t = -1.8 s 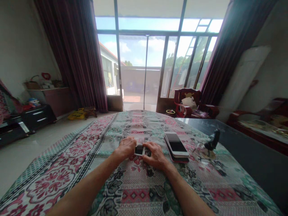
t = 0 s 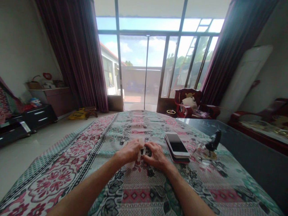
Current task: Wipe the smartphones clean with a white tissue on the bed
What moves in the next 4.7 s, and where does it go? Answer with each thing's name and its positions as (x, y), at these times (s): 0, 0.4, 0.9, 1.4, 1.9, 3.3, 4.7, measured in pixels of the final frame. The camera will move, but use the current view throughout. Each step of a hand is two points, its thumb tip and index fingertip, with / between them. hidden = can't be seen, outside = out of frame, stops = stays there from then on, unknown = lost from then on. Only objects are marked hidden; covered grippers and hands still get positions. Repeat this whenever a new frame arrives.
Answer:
white smartphone: (143, 151) (140, 151) (128, 145) (137, 148) (139, 149) stops
white tissue: (134, 161) (133, 154) (138, 162) (132, 148) (136, 148) (137, 148) (136, 154)

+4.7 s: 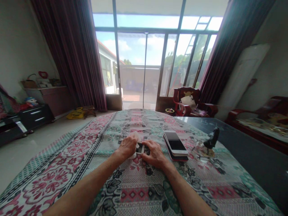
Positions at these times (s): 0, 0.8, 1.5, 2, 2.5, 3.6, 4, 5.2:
white smartphone: (139, 148) (139, 148) (141, 148) (126, 143) (135, 147) (135, 147) (135, 147) (141, 149)
white tissue: (135, 152) (135, 151) (138, 149) (141, 153) (129, 153) (127, 152) (130, 152) (140, 144)
left hand: (134, 142)/(137, 143) (134, 142)/(137, 143) (138, 147)/(139, 146) (141, 151)/(143, 149) (129, 144)/(131, 143) (128, 142)/(129, 142) (130, 141)/(132, 140) (138, 145)/(140, 144)
right hand: (142, 154)/(141, 144) (143, 154)/(141, 144) (143, 154)/(143, 139) (143, 154)/(144, 139) (143, 154)/(143, 139) (143, 154)/(142, 141) (143, 154)/(142, 143) (143, 154)/(141, 144)

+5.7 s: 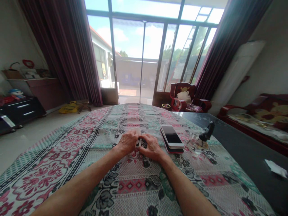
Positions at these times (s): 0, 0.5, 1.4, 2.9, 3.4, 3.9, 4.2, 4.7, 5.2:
white smartphone: (138, 142) (138, 142) (130, 141) (130, 141) (129, 142) (130, 142) (130, 142) (130, 142) (120, 142)
white tissue: (137, 142) (137, 144) (127, 139) (118, 147) (117, 148) (121, 145) (121, 146) (122, 145) (132, 140)
left hand: (135, 140)/(137, 138) (135, 141)/(136, 140) (127, 137)/(130, 137) (123, 138)/(128, 135) (122, 140)/(128, 137) (127, 135)/(127, 134) (126, 136)/(127, 135) (123, 135)/(128, 134) (129, 131)/(132, 132)

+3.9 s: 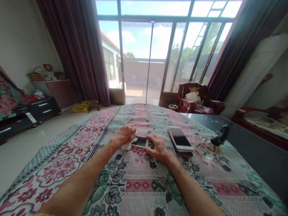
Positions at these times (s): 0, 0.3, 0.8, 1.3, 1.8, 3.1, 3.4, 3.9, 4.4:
white smartphone: (139, 142) (138, 141) (138, 142) (130, 142) (130, 142) (130, 142) (131, 141) (134, 141) (136, 141)
white tissue: (128, 145) (128, 145) (130, 145) (139, 140) (135, 136) (139, 141) (140, 143) (140, 147) (133, 141)
left hand: (134, 135)/(134, 134) (133, 136)/(134, 135) (131, 135)/(135, 134) (136, 131)/(139, 132) (129, 123)/(131, 125) (138, 139)/(140, 141) (134, 140)/(139, 144) (139, 144)/(141, 140) (130, 139)/(131, 140)
right hand: (147, 148)/(146, 138) (147, 148)/(146, 138) (147, 148)/(145, 139) (146, 147)/(143, 135) (142, 151)/(138, 148) (141, 150)/(137, 143) (146, 141)/(143, 138) (146, 146)/(142, 143) (147, 148)/(145, 136)

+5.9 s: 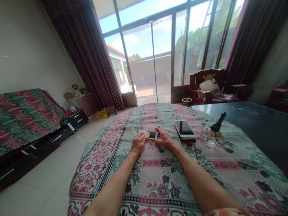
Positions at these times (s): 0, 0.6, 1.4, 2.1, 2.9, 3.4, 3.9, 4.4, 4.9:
white smartphone: (151, 135) (151, 134) (148, 139) (147, 139) (144, 139) (145, 140) (146, 141) (148, 141) (149, 141)
white tissue: (146, 135) (152, 138) (144, 133) (146, 137) (145, 140) (145, 139) (145, 139) (148, 132) (147, 137)
left hand: (145, 138)/(147, 135) (152, 138)/(154, 135) (142, 133)/(144, 130) (144, 139)/(146, 137) (143, 142)/(146, 139) (143, 142)/(146, 139) (143, 142)/(145, 139) (145, 132)/(147, 131) (143, 139)/(144, 138)
right hand: (156, 139)/(154, 129) (157, 139)/(154, 129) (150, 146)/(150, 132) (150, 146)/(149, 133) (149, 148)/(149, 136) (150, 151)/(147, 131) (148, 152)/(144, 131) (150, 152)/(149, 129) (150, 152)/(148, 129)

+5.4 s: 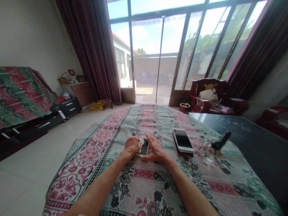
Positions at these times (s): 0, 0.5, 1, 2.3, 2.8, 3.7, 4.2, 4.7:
white smartphone: (144, 148) (143, 147) (143, 147) (146, 147) (148, 145) stops
white tissue: (141, 142) (142, 141) (139, 148) (136, 139) (142, 137) (140, 142) (142, 138) (140, 142)
left hand: (138, 144)/(139, 143) (140, 140)/(140, 140) (135, 150)/(136, 149) (134, 139)/(135, 137) (141, 136)/(141, 136) (139, 140)/(140, 139) (140, 138)/(141, 137) (137, 143)/(138, 143)
right hand: (143, 160)/(146, 134) (142, 160)/(146, 134) (145, 161)/(144, 137) (149, 155)/(146, 140) (150, 152)/(148, 138) (149, 152)/(149, 138) (148, 151)/(150, 137) (148, 149)/(150, 137)

